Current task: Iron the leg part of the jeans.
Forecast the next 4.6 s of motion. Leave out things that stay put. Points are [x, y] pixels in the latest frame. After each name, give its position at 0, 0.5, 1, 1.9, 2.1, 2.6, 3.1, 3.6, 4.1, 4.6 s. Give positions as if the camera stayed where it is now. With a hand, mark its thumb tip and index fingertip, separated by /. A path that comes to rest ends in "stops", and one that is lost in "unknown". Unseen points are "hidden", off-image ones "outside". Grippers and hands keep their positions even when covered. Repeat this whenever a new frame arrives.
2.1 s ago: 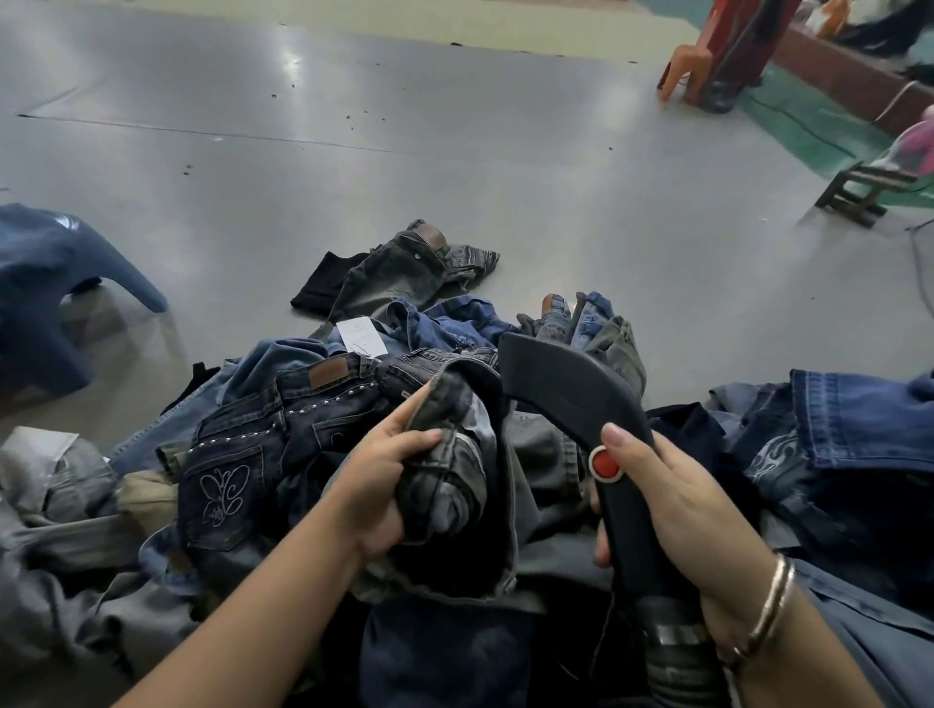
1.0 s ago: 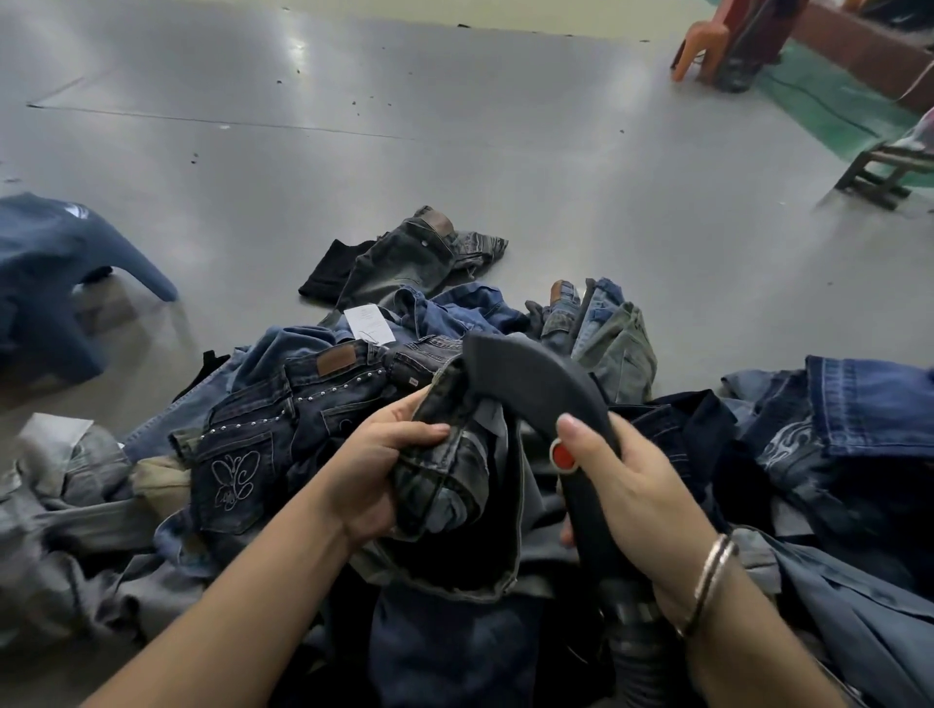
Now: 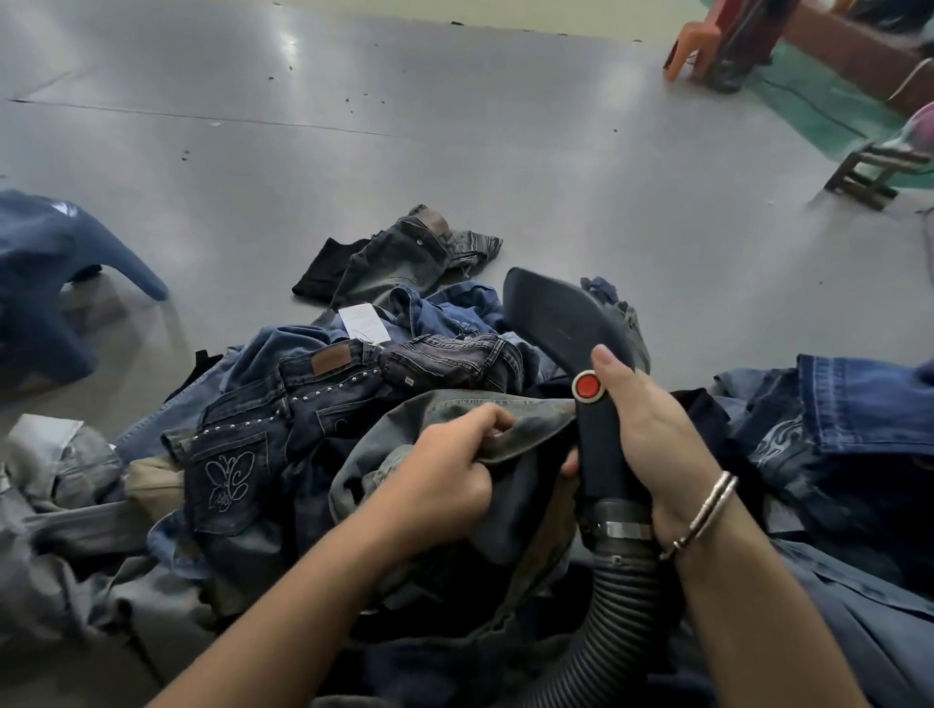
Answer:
black handheld steam iron with red button and hose: [600, 372] [592, 411] [619, 378] [665, 360] [675, 398] [616, 397] [641, 409] [615, 442] [593, 416] [602, 392]
grey-green faded jeans: [474, 489] [467, 485] [471, 483] [463, 470] [474, 444] [480, 469] [474, 462] [471, 466] [446, 413] [430, 430]
left hand: [482, 473]/[531, 447] [461, 368]/[506, 400] [466, 395]/[487, 419] [414, 354]/[477, 396] [408, 347]/[485, 376] [420, 363]/[508, 389] [398, 346]/[478, 362] [417, 355]/[499, 362] [376, 324]/[446, 326] [318, 353]/[369, 328]
right hand: [591, 341]/[574, 382] [514, 440]/[564, 400] [571, 413]/[587, 392] [641, 355]/[632, 373] [667, 384]/[639, 421] [600, 402]/[585, 424] [616, 397]/[608, 428] [574, 439]/[591, 467] [527, 441]/[571, 411] [558, 410]/[574, 395]

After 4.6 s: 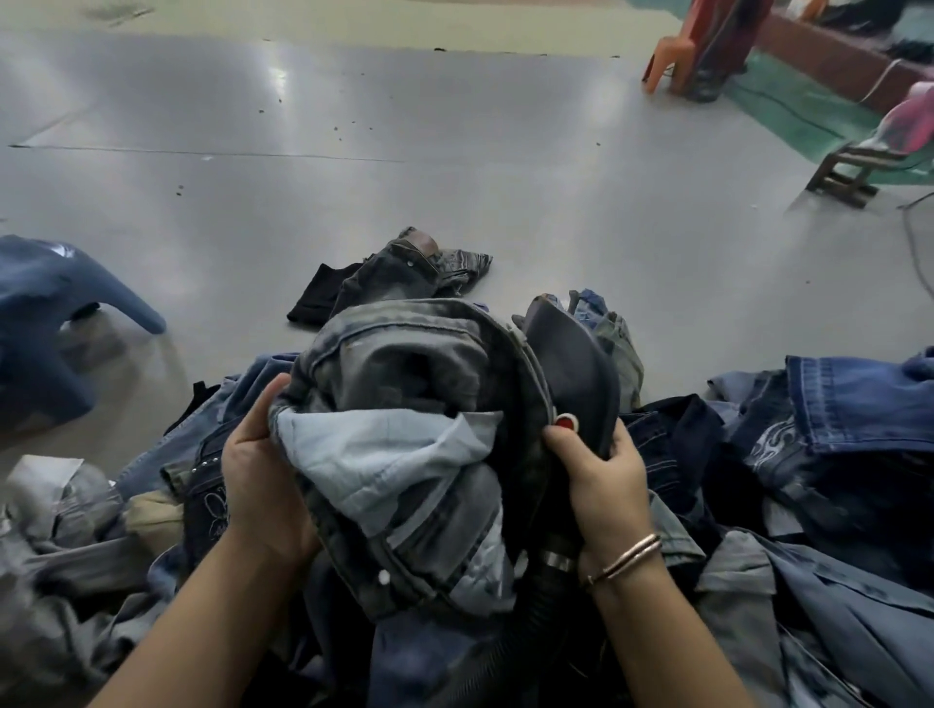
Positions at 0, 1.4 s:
black handheld steam iron with red button and hose: [582, 407] [658, 436]
grey-green faded jeans: [416, 453] [444, 494]
left hand: [301, 385]/[354, 356] [319, 466]/[334, 439]
right hand: [541, 426]/[555, 411] [622, 451]/[626, 462]

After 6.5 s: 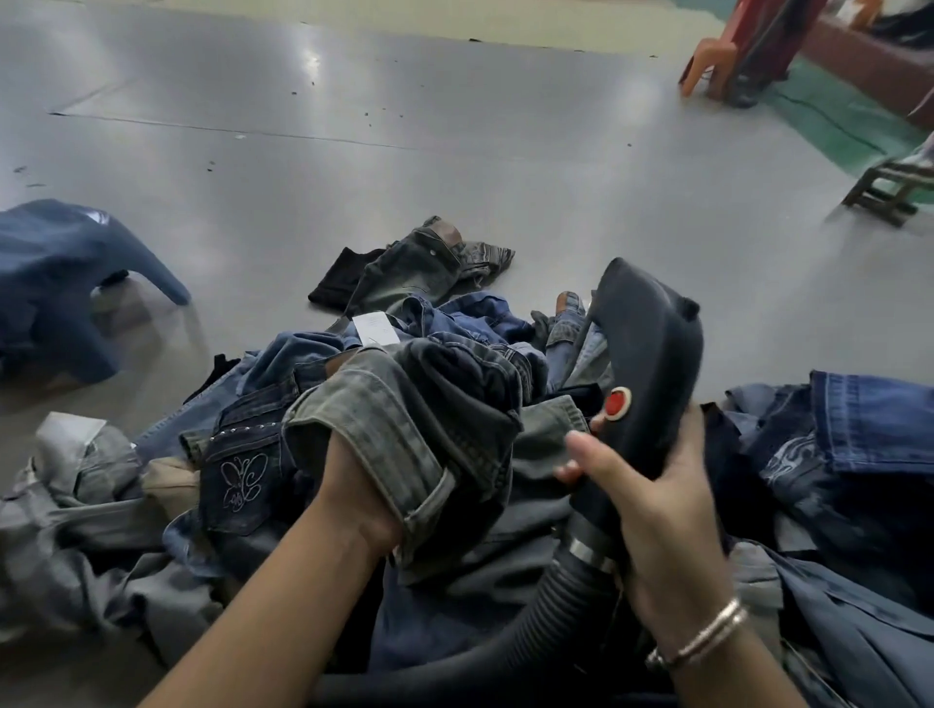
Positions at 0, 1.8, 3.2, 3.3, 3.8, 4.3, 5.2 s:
black handheld steam iron with red button and hose: [645, 397] [730, 301] [615, 400] [653, 396] [638, 503] [615, 513] [602, 489]
grey-green faded jeans: [445, 453] [531, 342] [502, 426] [521, 450] [472, 480] [465, 499] [467, 498]
left hand: [367, 388]/[432, 372] [470, 196]/[480, 214] [538, 475]/[546, 459] [520, 472]/[523, 455] [462, 469]/[468, 451] [440, 472]/[469, 448] [447, 470]/[472, 460]
right hand: [555, 449]/[611, 385] [614, 367]/[693, 278] [553, 462]/[586, 377] [584, 467]/[614, 391] [664, 641]/[627, 475] [647, 652]/[588, 506] [630, 630]/[575, 529]

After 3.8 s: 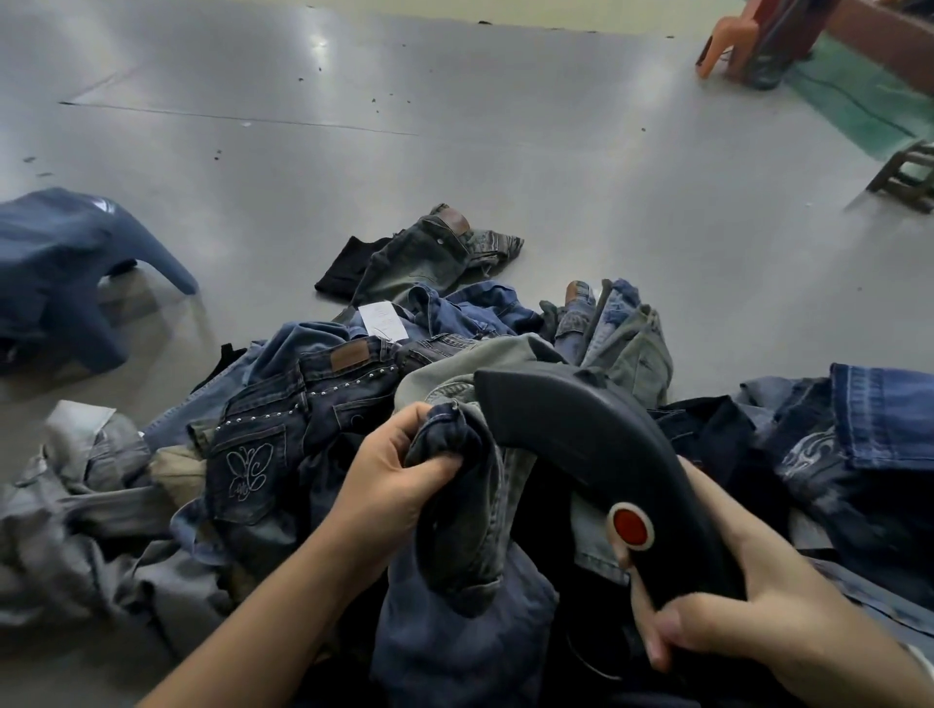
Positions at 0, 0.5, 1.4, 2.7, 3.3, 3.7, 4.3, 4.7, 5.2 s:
black handheld steam iron with red button and hose: [648, 504] [624, 514] [610, 487] [678, 438] [662, 443] [705, 435] [733, 424] [716, 434] [725, 430]
grey-green faded jeans: [474, 474] [467, 493] [469, 493] [472, 464] [448, 442] [440, 463] [448, 454] [431, 465] [466, 443]
left hand: [464, 462]/[470, 444] [441, 465]/[471, 441] [448, 464]/[474, 453] [375, 421]/[391, 418] [450, 512]/[448, 442] [327, 465]/[320, 439] [419, 441]/[424, 439] [501, 559]/[492, 519] [530, 508]/[527, 502]
right hand: [674, 652]/[637, 474] [656, 662]/[594, 506] [637, 638]/[580, 529] [630, 534]/[634, 471] [631, 533]/[619, 468] [654, 518]/[652, 458] [682, 506]/[681, 444] [673, 516]/[666, 447] [676, 512]/[678, 439]

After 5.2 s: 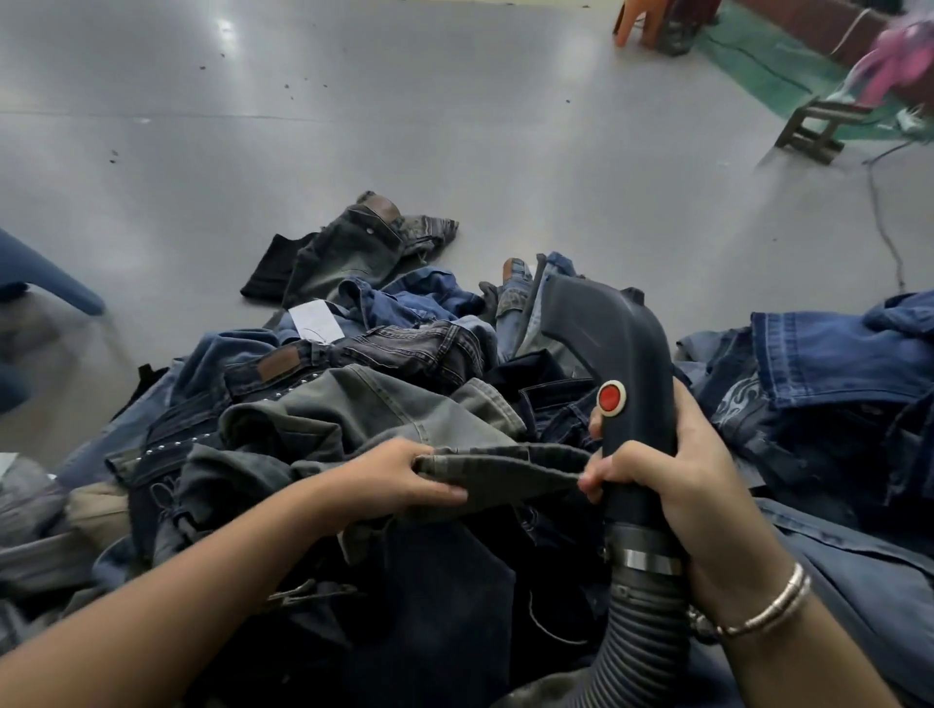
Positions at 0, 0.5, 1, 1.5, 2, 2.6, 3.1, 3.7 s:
black handheld steam iron with red button and hose: [635, 390] [613, 390] [521, 452] [514, 406] [497, 402] [589, 368] [548, 383] [474, 471]
grey-green faded jeans: [387, 438] [378, 434] [315, 432] [276, 483] [266, 490] [282, 458] [352, 389] [343, 454]
left hand: [468, 494]/[465, 488] [422, 443]/[441, 403] [314, 356]/[321, 300] [420, 371]/[417, 317] [439, 412]/[428, 353] [361, 399]/[397, 386] [354, 393]/[341, 363] [339, 357]/[316, 330]
right hand: [594, 479]/[594, 405] [555, 491]/[569, 387] [506, 590]/[473, 421] [406, 483]/[498, 375] [431, 473]/[483, 367] [511, 419]/[555, 355] [471, 449]/[510, 379] [480, 472]/[435, 439]

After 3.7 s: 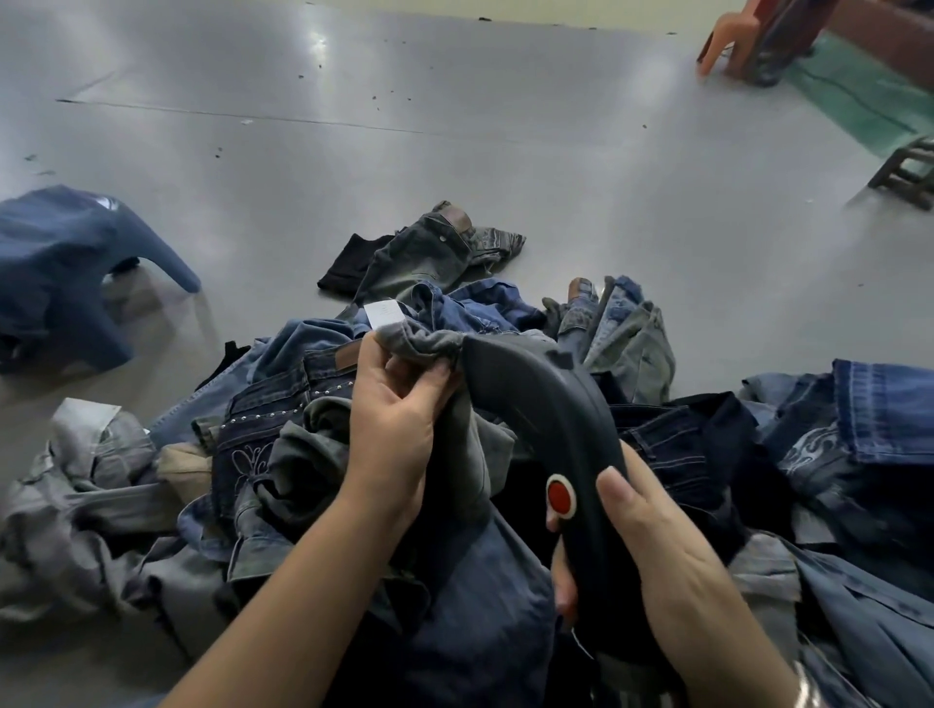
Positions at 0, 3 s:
black handheld steam iron with red button and hose: [585, 476] [647, 434]
grey-green faded jeans: [445, 445] [402, 434]
left hand: [448, 357]/[437, 331] [494, 478]/[526, 418]
right hand: [600, 477]/[542, 443] [639, 418]/[600, 466]

